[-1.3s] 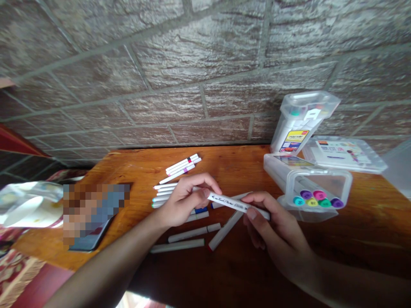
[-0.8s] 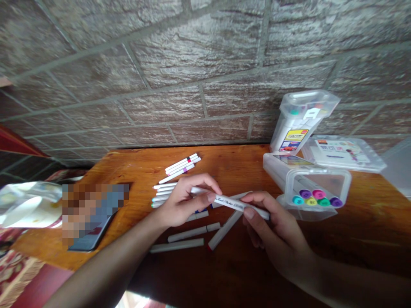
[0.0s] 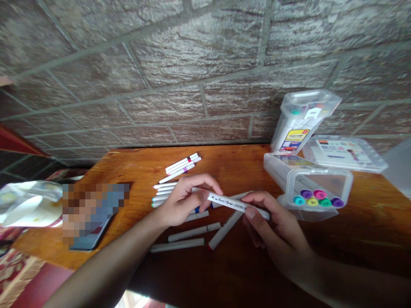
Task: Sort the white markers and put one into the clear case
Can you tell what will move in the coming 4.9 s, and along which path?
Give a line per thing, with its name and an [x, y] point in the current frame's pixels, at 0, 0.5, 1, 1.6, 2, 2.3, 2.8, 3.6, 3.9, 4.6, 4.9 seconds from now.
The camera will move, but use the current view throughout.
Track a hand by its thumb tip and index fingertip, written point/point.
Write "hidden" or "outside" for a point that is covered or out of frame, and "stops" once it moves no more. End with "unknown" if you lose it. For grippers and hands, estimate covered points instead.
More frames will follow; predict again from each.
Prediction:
white marker with teal ends: [231, 203] [232, 199] [226, 209] [226, 207] [224, 205] [223, 203] [220, 201] stops
left hand: [212, 192]/[220, 196] [216, 187]/[217, 191] [205, 203]/[212, 202] [204, 200]/[212, 198] [196, 193]/[209, 192] [193, 191]/[208, 190] [188, 184]/[205, 187] [183, 186]/[202, 188] stops

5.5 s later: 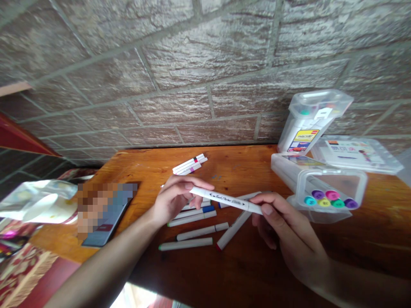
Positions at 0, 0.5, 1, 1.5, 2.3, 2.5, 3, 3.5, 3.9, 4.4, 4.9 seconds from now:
white marker with teal ends: [228, 200] [229, 200] [231, 204] [232, 209] [233, 206] [233, 205] [232, 203] stops
left hand: [195, 186]/[212, 188] [200, 187]/[213, 189] [210, 197]/[217, 195] [212, 208]/[217, 203] [205, 195]/[218, 196] [205, 194]/[217, 194] [201, 191]/[216, 192] [199, 190]/[216, 191] [198, 190]/[215, 191] stops
right hand: [261, 201]/[249, 207] [262, 203]/[250, 207] [255, 207]/[246, 206] [248, 212]/[242, 211] [258, 205]/[247, 206] [261, 204]/[249, 206] [264, 203]/[250, 205] [263, 203]/[249, 206] [263, 205]/[248, 206] [265, 207]/[247, 205] [267, 209]/[246, 206]

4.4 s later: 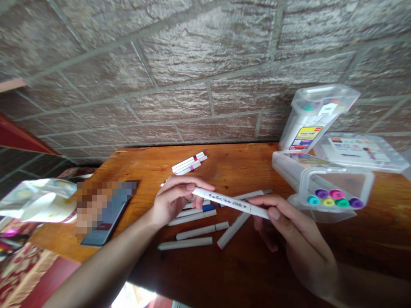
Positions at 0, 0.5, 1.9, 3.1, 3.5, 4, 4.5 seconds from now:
white marker with teal ends: [229, 202] [229, 202] [237, 206] [236, 202] [236, 202] [235, 202] [237, 199]
left hand: [197, 187]/[213, 189] [196, 187]/[213, 188] [219, 206]/[221, 202] [205, 186]/[219, 188] stops
right hand: [266, 206]/[248, 205] [268, 209]/[247, 206] [253, 209]/[247, 209] [270, 206]/[250, 201] [272, 207]/[250, 199] [275, 206]/[253, 198] [265, 202]/[251, 196]

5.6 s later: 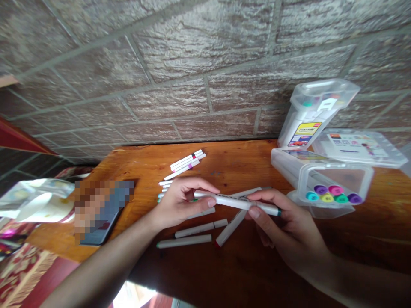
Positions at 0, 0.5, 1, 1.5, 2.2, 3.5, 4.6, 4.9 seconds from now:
left hand: [216, 203]/[219, 196] [216, 201]/[219, 194] [212, 194]/[219, 189] [208, 187]/[216, 185] [201, 181]/[216, 180] [199, 180]/[215, 179] [200, 178]/[214, 181] [201, 181]/[214, 181]
right hand: [250, 207]/[247, 203] [252, 206]/[245, 203] [255, 203]/[244, 200] [260, 201]/[246, 196] [271, 200]/[252, 193] [273, 199]/[255, 194] [268, 199]/[250, 195] [263, 200]/[248, 194]

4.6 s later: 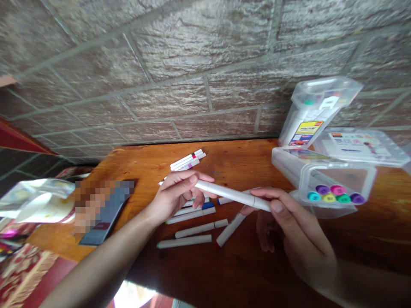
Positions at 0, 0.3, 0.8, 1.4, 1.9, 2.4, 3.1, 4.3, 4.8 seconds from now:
white marker with teal ends: [234, 195] [236, 197] [236, 199] [238, 203] [237, 202] [238, 199] [235, 196] stops
left hand: [200, 177]/[215, 181] [201, 181]/[215, 181] [212, 190]/[217, 189] [219, 204]/[218, 200] [215, 198]/[218, 197] [211, 191]/[217, 188] [205, 182]/[217, 180] [202, 176]/[214, 179] [202, 176]/[214, 179]
right hand: [269, 198]/[251, 194] [264, 200]/[249, 194] [259, 201]/[246, 198] [251, 205]/[246, 203] [256, 206]/[247, 202] [260, 202]/[247, 200] [266, 200]/[250, 195] [270, 200]/[251, 194] [269, 198]/[251, 193]

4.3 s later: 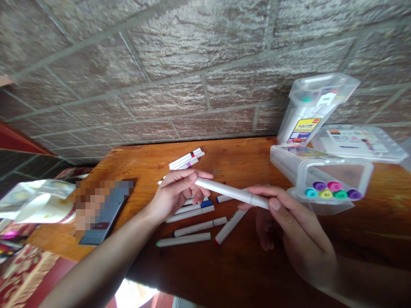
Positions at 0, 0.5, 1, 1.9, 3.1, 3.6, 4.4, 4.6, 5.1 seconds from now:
white marker with teal ends: [232, 192] [232, 193] [232, 195] [234, 202] [235, 200] [233, 197] [230, 194] stops
left hand: [200, 175]/[212, 177] [199, 175]/[212, 178] [202, 180]/[212, 181] [215, 202]/[215, 193] [210, 193]/[218, 189] [206, 185]/[216, 183] [201, 177]/[213, 176] stops
right hand: [267, 197]/[249, 192] [266, 195]/[248, 191] [259, 198]/[244, 191] [248, 205]/[239, 200] unknown

